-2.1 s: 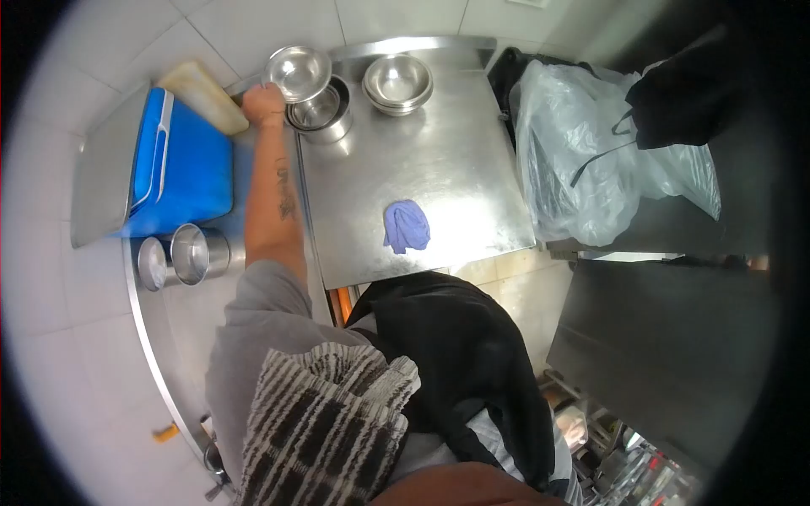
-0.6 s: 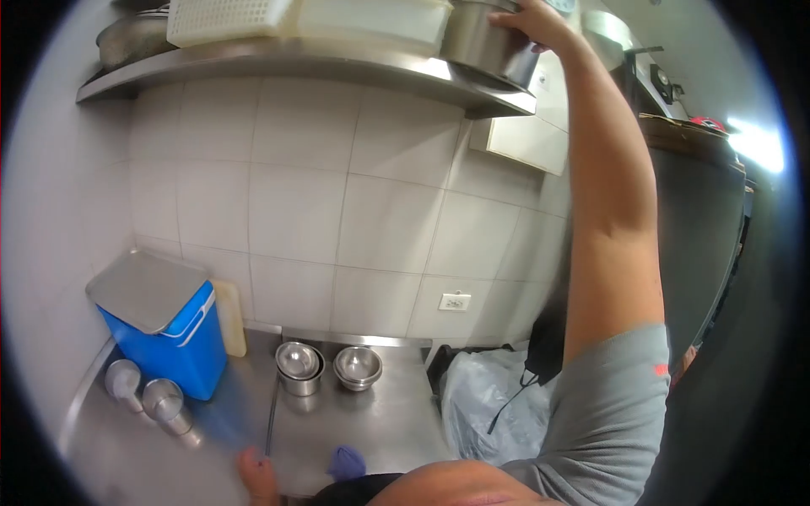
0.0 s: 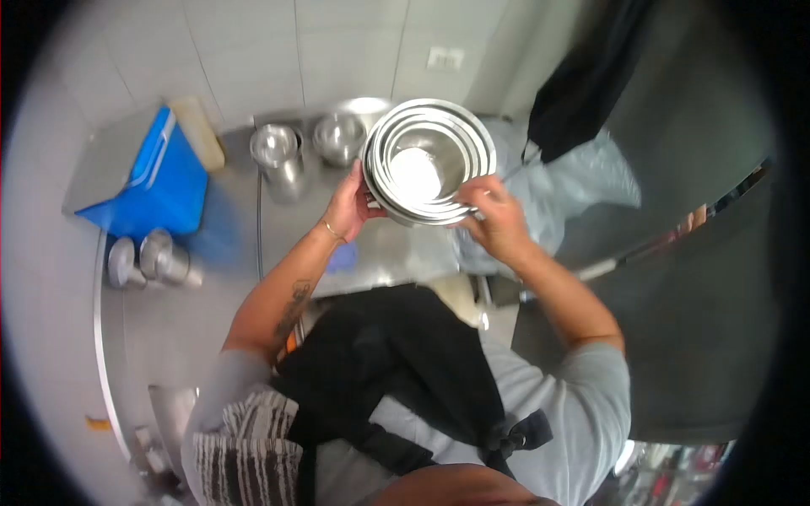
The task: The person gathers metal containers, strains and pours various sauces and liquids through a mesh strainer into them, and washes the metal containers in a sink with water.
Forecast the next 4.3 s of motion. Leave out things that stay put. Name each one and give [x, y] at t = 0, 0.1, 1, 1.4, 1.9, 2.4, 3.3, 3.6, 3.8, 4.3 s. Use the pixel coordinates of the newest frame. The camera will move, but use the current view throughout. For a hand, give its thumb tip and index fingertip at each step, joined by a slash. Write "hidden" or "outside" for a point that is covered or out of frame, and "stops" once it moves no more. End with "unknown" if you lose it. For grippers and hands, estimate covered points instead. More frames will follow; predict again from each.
stack of nested steel containers: [428, 162] [420, 203] [421, 239] stops
small steel container: [423, 164] [418, 201] [416, 232] [414, 232] [396, 178] [341, 198] stops
medium steel cylindrical container: hidden hidden hidden hidden [419, 235] [420, 235] [399, 156] [401, 148] [422, 159] [539, 228]
left hand: [348, 161]/[389, 166] [364, 192]/[391, 200] [393, 221]/[392, 214] [396, 220]/[389, 216] [373, 167]/[368, 164] [323, 199]/[316, 198] [371, 159]/[374, 134] [375, 157]/[370, 135] [399, 166]/[394, 173] [498, 212]/[515, 194]
right hand: [456, 219]/[465, 195] [440, 246]/[448, 227] [441, 237]/[458, 224] [440, 230]/[448, 223] [445, 191]/[453, 190] [443, 222]/[449, 219] [464, 225]/[477, 207] [459, 236]/[473, 212] [453, 211]/[482, 181] [543, 276]/[582, 249]

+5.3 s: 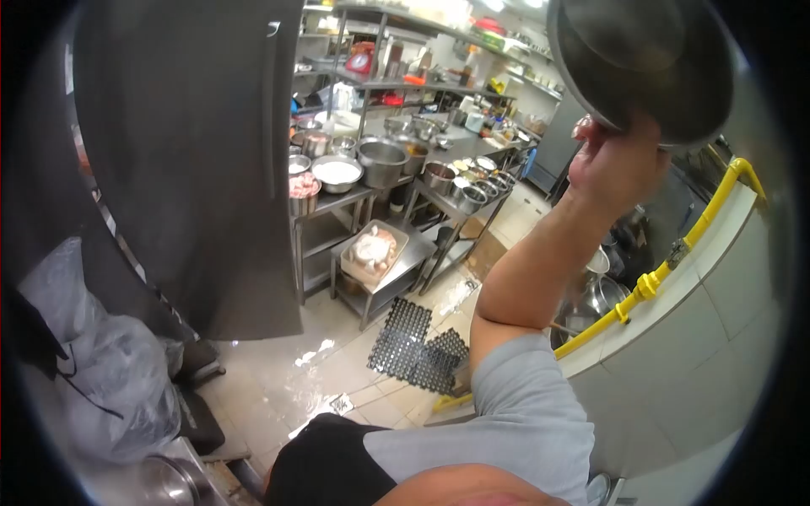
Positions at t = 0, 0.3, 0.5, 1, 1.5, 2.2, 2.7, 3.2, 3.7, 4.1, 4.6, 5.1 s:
medium steel cylindrical container: [642, 63] [673, 42] [620, 15] [608, 11] [210, 320] [142, 366] [176, 266] outside outside outside [279, 190] [272, 213]
left hand: [277, 460]/[265, 448] [273, 454]/[264, 445] [273, 455]/[264, 447] [273, 467]/[266, 462] [227, 444]/[200, 423] [164, 429]/[123, 424] [191, 411]/[154, 390] [209, 433]/[176, 412] [42, 312]/[70, 47] [65, 60]/outside [253, 309]/[203, 275] [269, 314]/[219, 279]
right hand: [641, 101]/[640, 94] [687, 74]/[682, 71] [649, 57]/[644, 45] [631, 62]/[623, 46] [241, 338]/[253, 346] [175, 387]/[190, 391] [206, 292]/[200, 277] outside outside outside [267, 250]/[222, 241] [267, 265]/[231, 251]

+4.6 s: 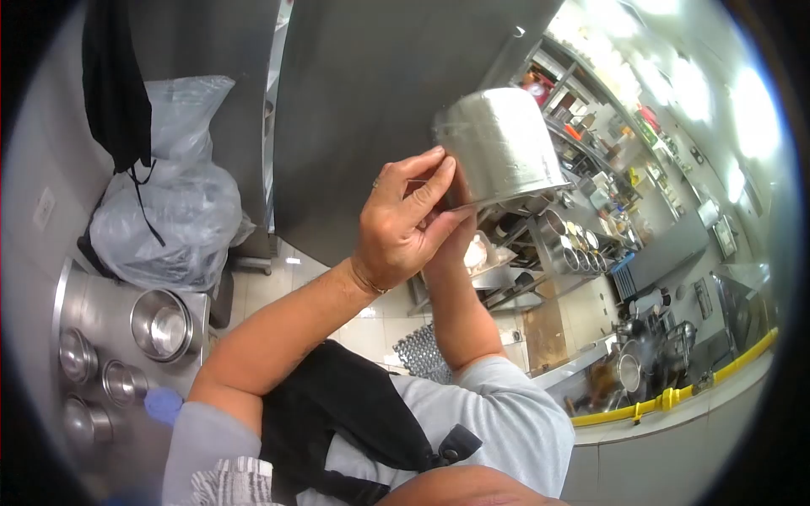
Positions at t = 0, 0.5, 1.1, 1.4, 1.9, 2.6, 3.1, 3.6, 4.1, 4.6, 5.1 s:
small steel container: [124, 382] [124, 382] [124, 382] [124, 382] [124, 382] [124, 382] [124, 382] [124, 382] [104, 339] [159, 336] hidden
medium steel cylindrical container: [501, 149] [471, 163] [396, 164] [260, 282] [155, 329] hidden hidden hidden hidden hidden hidden
left hand: [458, 210]/[452, 160] [450, 226]/[445, 174] [382, 228]/[356, 189] [222, 345]/[205, 331] [128, 426]/[121, 432] [125, 453]/[110, 451] [124, 494]/[115, 498] [120, 435]/[110, 435] [101, 360]/[105, 363] [148, 347]/[143, 355] unknown
right hand: [477, 181]/[446, 153] [453, 195]/[426, 167] [389, 207]/[373, 187] [285, 289]/[278, 289] [165, 312]/[172, 299] unknown

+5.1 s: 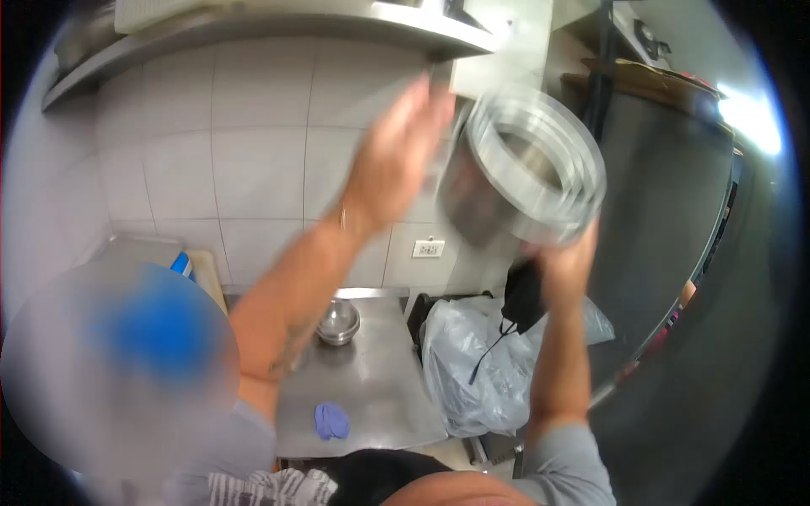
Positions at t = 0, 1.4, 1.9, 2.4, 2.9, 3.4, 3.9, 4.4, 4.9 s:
left hand: [435, 125]/[427, 110] [362, 403]/[368, 383] [576, 468]/[604, 425] unknown
right hand: [528, 239]/[570, 180] [501, 412]/[501, 395] outside unknown

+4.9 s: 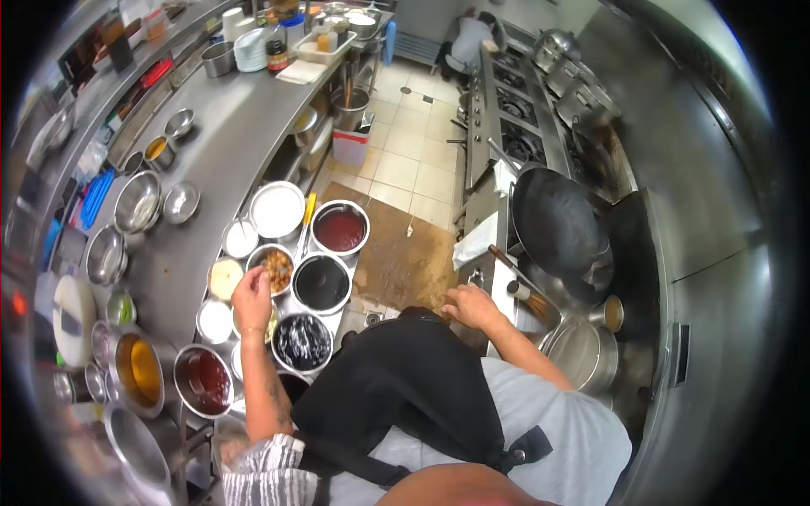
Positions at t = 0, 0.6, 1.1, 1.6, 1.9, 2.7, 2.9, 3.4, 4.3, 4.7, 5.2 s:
shallow steel bowl of white liquid: [277, 210] [277, 210] [277, 210] [277, 210] [277, 210] [279, 211] [279, 211] [270, 196] [229, 153] stops
left hand: [265, 276]/[261, 270] [269, 233]/[259, 238] [339, 207]/[327, 214] [305, 207]/[298, 215] [288, 205]/[278, 220] [290, 231]/[295, 239] [287, 227]/[291, 238] [280, 200]/[290, 205] [231, 146]/[231, 159] [289, 216]/[297, 224] [310, 194]/[314, 198]
right hand: [445, 309]/[447, 295] [408, 100]/[399, 91] outside [310, 99]/[299, 97] [294, 147]/[281, 146] [270, 182]/[269, 178] [269, 181]/[267, 177] [258, 167]/[257, 167] [225, 132]/[226, 133] outside outside

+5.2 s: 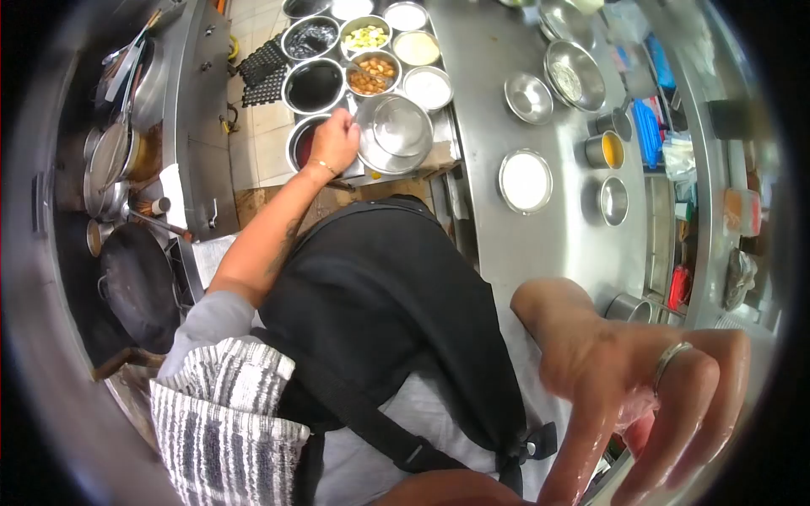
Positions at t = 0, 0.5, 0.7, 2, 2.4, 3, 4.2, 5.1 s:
steel container with white residue: [392, 133] [209, 168] [189, 186] [246, 56] [258, 3] outside outside outside
left hand: [355, 125]/[348, 125] [199, 201]/[201, 201] [192, 221]/[192, 222] [172, 214]/[161, 209] [142, 182]/[136, 178] [161, 37]/[157, 33] outside outside
right hand: [650, 471]/[673, 467] [220, 405]/[198, 386] [217, 222]/[210, 194] [250, 72]/[246, 76] [256, 15]/[249, 28] outside outside outside

